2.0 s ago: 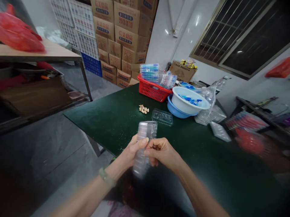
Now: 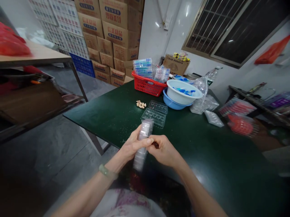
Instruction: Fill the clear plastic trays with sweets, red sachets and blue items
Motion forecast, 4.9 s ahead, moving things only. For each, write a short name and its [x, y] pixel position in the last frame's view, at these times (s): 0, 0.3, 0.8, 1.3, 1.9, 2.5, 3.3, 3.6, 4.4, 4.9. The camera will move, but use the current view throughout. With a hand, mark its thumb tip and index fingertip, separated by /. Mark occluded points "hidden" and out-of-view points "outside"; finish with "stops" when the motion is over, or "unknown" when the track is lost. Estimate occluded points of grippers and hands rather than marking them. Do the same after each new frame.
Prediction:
stack of clear plastic trays: [144, 143] [133, 135] [116, 130] [122, 137] [148, 148] [144, 137] [139, 130] [156, 139] [150, 135] [184, 134]
clear plastic tray: hidden [156, 142] [157, 143] [148, 131] [143, 124] stops
clear plastic tray: hidden hidden hidden hidden hidden [170, 146] [177, 113] stops
clear plastic tray: hidden hidden hidden hidden hidden hidden hidden hidden [180, 135] [200, 148]
left hand: [151, 140]/[152, 132] [131, 129]/[139, 117] [111, 122]/[118, 114] [120, 131]/[124, 118] [150, 140]/[154, 135] [149, 132]/[150, 117] [142, 121]/[144, 113] [163, 132]/[163, 122] [153, 127]/[157, 118] [190, 154]/[189, 121]
right hand: [147, 147]/[152, 153] [161, 144]/[166, 152] [162, 163]/[161, 165] [143, 139]/[141, 138] [147, 154]/[150, 158] [179, 149]/[183, 158] [173, 117]/[172, 119] [164, 140]/[166, 143] [191, 140]/[192, 143] [214, 152]/[215, 159]

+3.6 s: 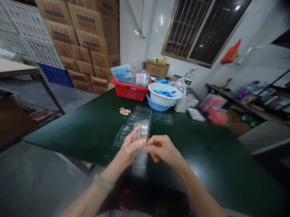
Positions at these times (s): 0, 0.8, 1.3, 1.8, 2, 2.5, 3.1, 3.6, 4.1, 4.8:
stack of clear plastic trays: [141, 148] [134, 145] [168, 138] [168, 141] [166, 133] [162, 126] stops
clear plastic tray: hidden [168, 137] [187, 147] [200, 160] [199, 159] [186, 161] [157, 147] [153, 146] [153, 146] hidden
left hand: [143, 140]/[144, 129] [133, 137]/[138, 126] [173, 158]/[169, 124] [174, 156]/[178, 139] [170, 144]/[173, 139] [203, 167]/[192, 143] [156, 159]/[171, 146] [172, 146]/[178, 134] [185, 146]/[188, 137] [181, 152]/[187, 139]
right hand: [145, 149]/[148, 152] [176, 141]/[178, 144] [198, 149]/[200, 155] [218, 168]/[219, 176] [217, 168]/[218, 176] [202, 162]/[201, 168] [190, 170]/[187, 172] unknown

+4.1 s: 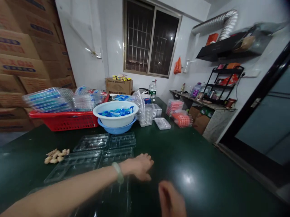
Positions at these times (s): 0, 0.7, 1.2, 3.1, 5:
thick stack of clear plastic trays: [154, 111] [154, 111] [151, 117] outside hidden
left hand: [149, 181]/[154, 162] [147, 192]/[155, 163] [147, 198]/[156, 163] unknown
right hand: [161, 178]/[157, 175] [149, 114]/[147, 106] [152, 118]/[153, 111] outside [158, 149]/[157, 149]

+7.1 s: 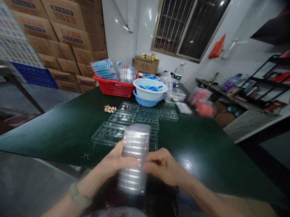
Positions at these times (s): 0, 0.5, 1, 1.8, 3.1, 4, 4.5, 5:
thick stack of clear plastic trays: [135, 158] [115, 146] [123, 150] [141, 164] [142, 161] [133, 154] [132, 150] [132, 146]
clear plastic tray: hidden hidden hidden hidden hidden [170, 151] [192, 120] [192, 120]
left hand: [140, 160]/[140, 142] [110, 146]/[116, 142] [121, 149]/[125, 145] [143, 165]/[144, 147] [147, 161]/[145, 147] [130, 151]/[132, 147] unknown
right hand: [144, 167]/[151, 174] [173, 139]/[173, 143] [169, 133]/[170, 132] [146, 170]/[152, 180] [152, 167]/[154, 171] [182, 151]/[183, 163] [190, 129]/[192, 129] [179, 120]/[178, 122]

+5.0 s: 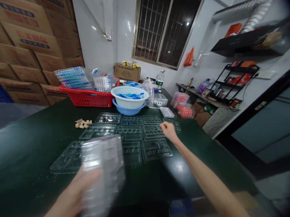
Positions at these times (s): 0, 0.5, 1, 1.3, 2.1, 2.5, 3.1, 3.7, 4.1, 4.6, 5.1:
thick stack of clear plastic trays: [104, 174] [133, 178] [137, 191] [116, 180] [111, 183] [124, 178] [137, 189] [137, 189] [141, 197] [142, 204] [111, 178]
clear plastic tray: hidden hidden hidden [166, 172] [174, 135] [174, 135] [174, 139] stops
left hand: [110, 167]/[111, 157] [141, 177]/[137, 152] [144, 192]/[144, 166] [117, 179]/[119, 169] [110, 184]/[112, 160] [127, 174]/[127, 160] [143, 193]/[143, 166] [145, 186]/[142, 161] [150, 202]/[147, 165] [149, 207]/[148, 174] [109, 175]/[117, 166]
right hand: [162, 128]/[161, 131] [139, 188]/[149, 194] [144, 202]/[154, 212] [175, 177]/[181, 188] [178, 143]/[179, 142] [171, 141]/[171, 140] [143, 203]/[152, 212] [141, 198]/[151, 209] [146, 209]/[156, 216] [151, 212]/outside [193, 168]/[195, 172]

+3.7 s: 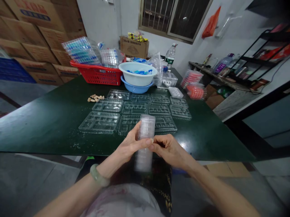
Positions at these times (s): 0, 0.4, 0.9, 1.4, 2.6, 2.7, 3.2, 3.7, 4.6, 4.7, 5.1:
thick stack of clear plastic trays: [145, 142] [148, 147] [150, 150] [124, 134] [148, 144] [148, 145] [153, 151] [121, 135] [148, 148] [145, 152] [139, 157]
clear plastic tray: hidden hidden hidden [195, 125] [184, 123] stops
clear plastic tray: hidden hidden hidden hidden hidden hidden [164, 150] [194, 144] [189, 143] stops
left hand: [152, 139]/[149, 125] [156, 149]/[154, 128] [155, 151]/[155, 133] [122, 131]/[128, 127] [153, 146]/[152, 129] [154, 148]/[152, 128] [155, 153]/[157, 134] [114, 133]/[120, 130] [153, 151]/[149, 129] [149, 153]/[148, 133] [141, 160]/[144, 136]
right hand: [149, 147]/[156, 154] [152, 153]/[160, 159] [157, 155]/[165, 163] [194, 138]/[196, 141] [151, 152]/[161, 158] [152, 153]/[163, 159] [165, 159]/[176, 168] [204, 150]/[208, 156] [150, 160]/[158, 168] [149, 160]/[160, 168] [143, 165]/[158, 172]

